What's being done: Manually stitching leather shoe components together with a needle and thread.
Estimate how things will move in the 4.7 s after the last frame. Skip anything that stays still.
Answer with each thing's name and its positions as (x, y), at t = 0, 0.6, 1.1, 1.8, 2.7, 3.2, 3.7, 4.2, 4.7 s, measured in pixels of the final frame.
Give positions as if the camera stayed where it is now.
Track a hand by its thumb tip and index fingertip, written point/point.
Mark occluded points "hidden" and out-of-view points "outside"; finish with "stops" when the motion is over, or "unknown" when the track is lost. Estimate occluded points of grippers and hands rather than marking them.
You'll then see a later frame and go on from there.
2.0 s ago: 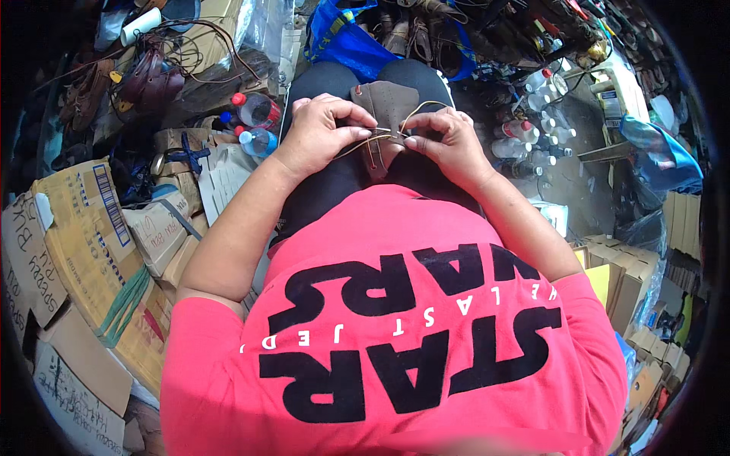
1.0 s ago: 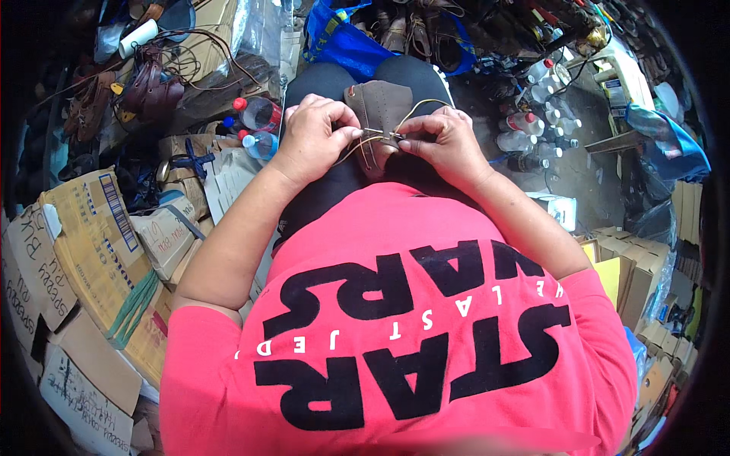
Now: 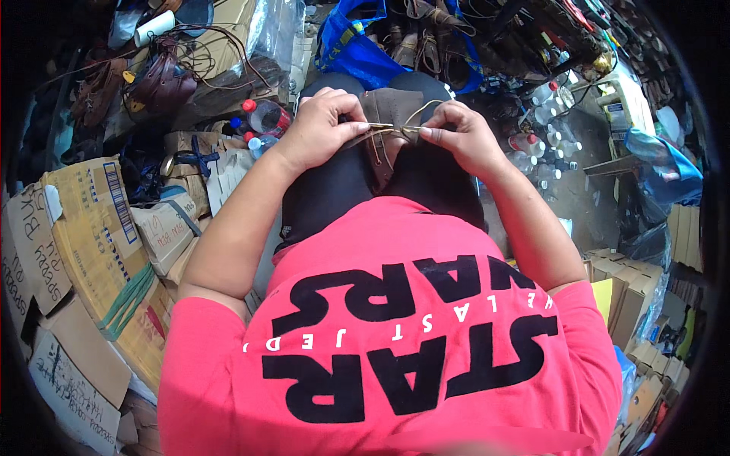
metal stitching needle: (381, 125) hidden hidden hidden hidden hidden (419, 126) (407, 128) (406, 127)
left hand: (361, 127)/(356, 124) (370, 124)/(373, 124) (235, 146)/(240, 140) (420, 107)/(399, 85) (310, 122)/(307, 112) (251, 140)/(232, 144) (371, 111)/(366, 76) (375, 117)/(369, 89) (377, 118)/(369, 89)
right hand: (420, 134)/(425, 130) (415, 134)/(411, 130) (447, 138)/(443, 136) (428, 136)/(425, 133) (449, 101)/(449, 111) (503, 139)/(520, 148) (433, 138)/(431, 130) (422, 132)/(416, 122) (420, 130)/(417, 123)

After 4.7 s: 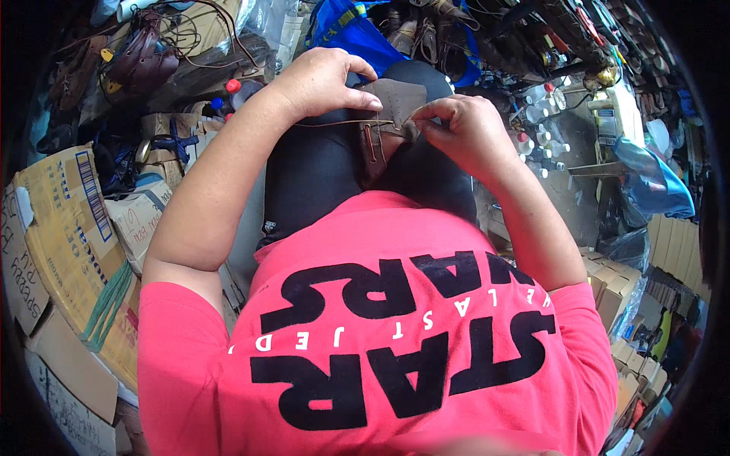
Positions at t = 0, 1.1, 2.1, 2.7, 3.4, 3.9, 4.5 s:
brown leather shoe upper: (391, 117) (392, 118) (391, 119) (402, 121) (407, 123) (392, 120) (394, 121)
tan waxed thread: (374, 122) (375, 123) (373, 124) (387, 131) (387, 129) (379, 132) (380, 134)
metal stitching needle: (407, 121) (408, 125) (406, 124) (421, 135) (419, 135) (403, 129) (405, 130)
left hand: (377, 108)/(369, 76) (376, 113)/(381, 76) (372, 115)/(385, 77) (393, 122)/(389, 83) (397, 121)/(391, 84) (356, 113)/(377, 102) (366, 121)/(382, 118)
right hand: (423, 125)/(420, 117) (427, 129)/(418, 119) (414, 131)/(414, 122) (429, 143)/(424, 132) (423, 141)/(425, 136) (428, 140)/(413, 129) (422, 132)/(410, 124)

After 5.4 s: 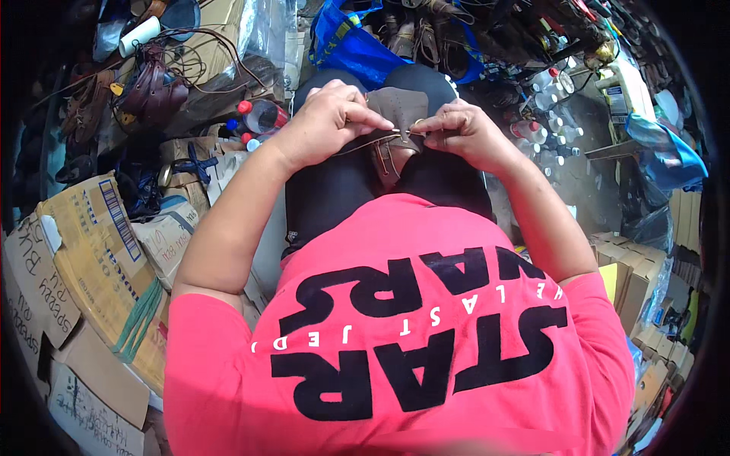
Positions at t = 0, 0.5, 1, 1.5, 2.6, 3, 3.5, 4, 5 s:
tan waxed thread: (386, 138) (383, 144) (394, 132) (412, 114) (395, 125) (388, 126) (402, 123) stops
metal stitching needle: (397, 130) (395, 129) hidden hidden hidden hidden hidden (415, 120) (416, 121)
left hand: (373, 130)/(388, 123) (387, 123)/(382, 117) (381, 123)/(377, 118) (380, 127)/(382, 124) (231, 56)/(244, 59) (285, 132)/(264, 137) (314, 110)/(315, 82) (381, 112)/(380, 82) (384, 118)/(393, 83)
right hand: (428, 142)/(415, 132) (406, 133)/(409, 125) (416, 129)/(426, 128) (415, 126)/(427, 126) (521, 52)/(500, 52) (486, 131)/(504, 135) (497, 127)/(483, 111) (428, 124)/(423, 116) (421, 128)/(417, 120)

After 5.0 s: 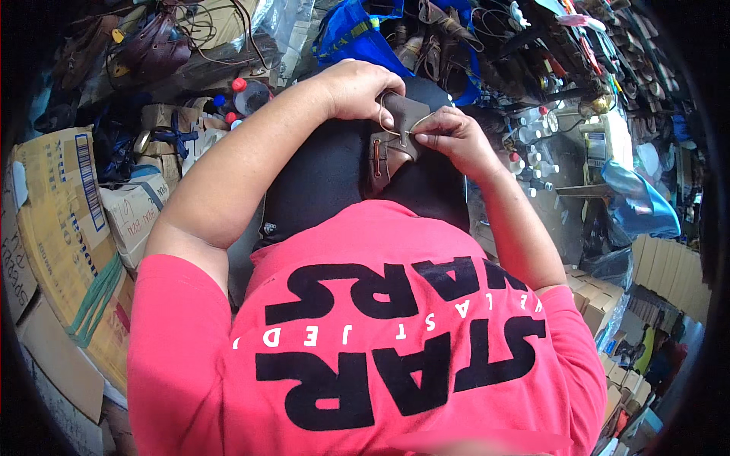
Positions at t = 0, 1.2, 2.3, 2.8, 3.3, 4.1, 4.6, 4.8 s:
tan waxed thread: (394, 132) (385, 135) (386, 134) (385, 140) (356, 178) (397, 141) (389, 132) (387, 133)
metal stitching needle: (412, 133) (406, 130) (402, 132) (397, 126) hidden hidden hidden hidden
left hand: (381, 124)/(397, 93) (358, 121)/(372, 117) (366, 127)/(379, 123) (381, 124)/(379, 115) (374, 128)/(375, 123) (392, 91)/(401, 94) (283, 127)/(265, 125) (258, 130)/(238, 132)
right hand: (416, 141)/(413, 132) (419, 131)/(407, 128) (415, 140)/(403, 127) (402, 132)/(406, 123) (413, 138)/(412, 133) (479, 83)/(460, 90) (475, 150)/(485, 157) (482, 155)/(500, 165)

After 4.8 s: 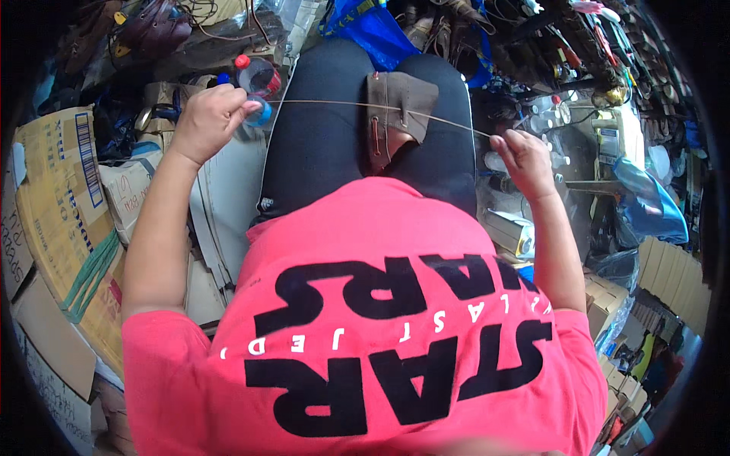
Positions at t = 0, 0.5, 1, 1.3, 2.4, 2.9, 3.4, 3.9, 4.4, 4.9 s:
tan waxed thread: (390, 108) (391, 113) (391, 113) (396, 119) (396, 119) (393, 120) (387, 120) (387, 123) (386, 124) (377, 138)
metal stitching needle: hidden hidden hidden (434, 139) (432, 123) (423, 122) (411, 122) stops
left hand: (258, 105)/(239, 107) (372, 93)/(395, 59) (402, 107)/(404, 78) (396, 109)/(401, 81) (395, 108)/(399, 79) (396, 109)/(398, 80) (362, 102)/(384, 94) (369, 113)/(382, 107) (366, 114)/(384, 112) (384, 123)/(385, 110)
right hand: (490, 139)/(509, 150) (426, 96)/(424, 72) (441, 112)/(434, 88) (454, 146)/(447, 133) (440, 130)/(440, 123) (427, 131)/(425, 120) (433, 134)/(421, 123) (432, 128)/(417, 118) (428, 132)/(415, 118) (413, 127)/(411, 116)

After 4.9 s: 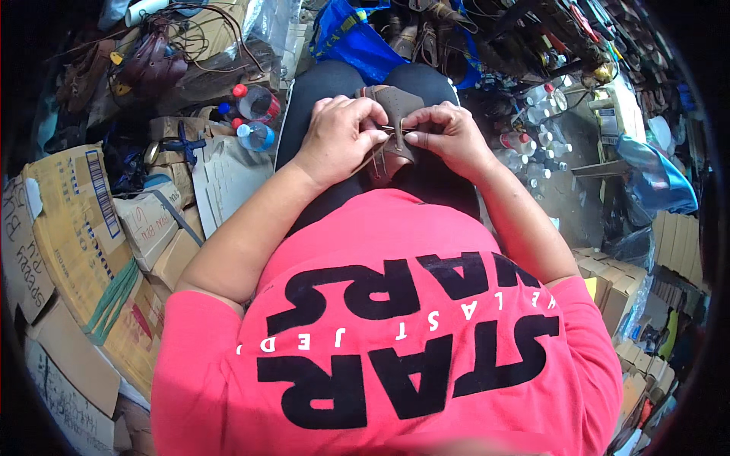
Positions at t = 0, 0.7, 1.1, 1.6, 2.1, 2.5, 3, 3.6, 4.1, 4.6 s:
brown leather shoe upper: (391, 124) (393, 121) (389, 123) (389, 123) (396, 125) (401, 126) (408, 131) (405, 130) (398, 130) (393, 127)
tan waxed thread: (374, 152) (382, 131) (381, 121) (373, 118) (387, 121) (389, 123) (391, 129) (388, 130) (384, 129) (372, 146)
metal stitching needle: (405, 132) hidden hidden hidden hidden hidden hidden hidden hidden (385, 125)
metal stitching needle: (388, 128) hidden hidden hidden (411, 134) (421, 118) (430, 125) (419, 128) (409, 128) (407, 124)
left hand: (380, 136)/(379, 124) (368, 118)/(373, 115) (283, 118)/(291, 119) (207, 83)/(213, 91) (373, 113)/(384, 84) (384, 117)/(392, 87) (392, 120)/(401, 90) (391, 121)/(397, 92) (387, 115)/(388, 89) (361, 127)/(370, 116)
right hand: (409, 137)/(405, 126) (419, 123)/(419, 119) (468, 125)/(465, 122) (522, 76)/(518, 83) (433, 143)/(426, 132) (441, 127)/(437, 118) (447, 126)/(439, 119) (433, 131)/(423, 122) (417, 132)/(416, 125) (427, 130)/(413, 121)

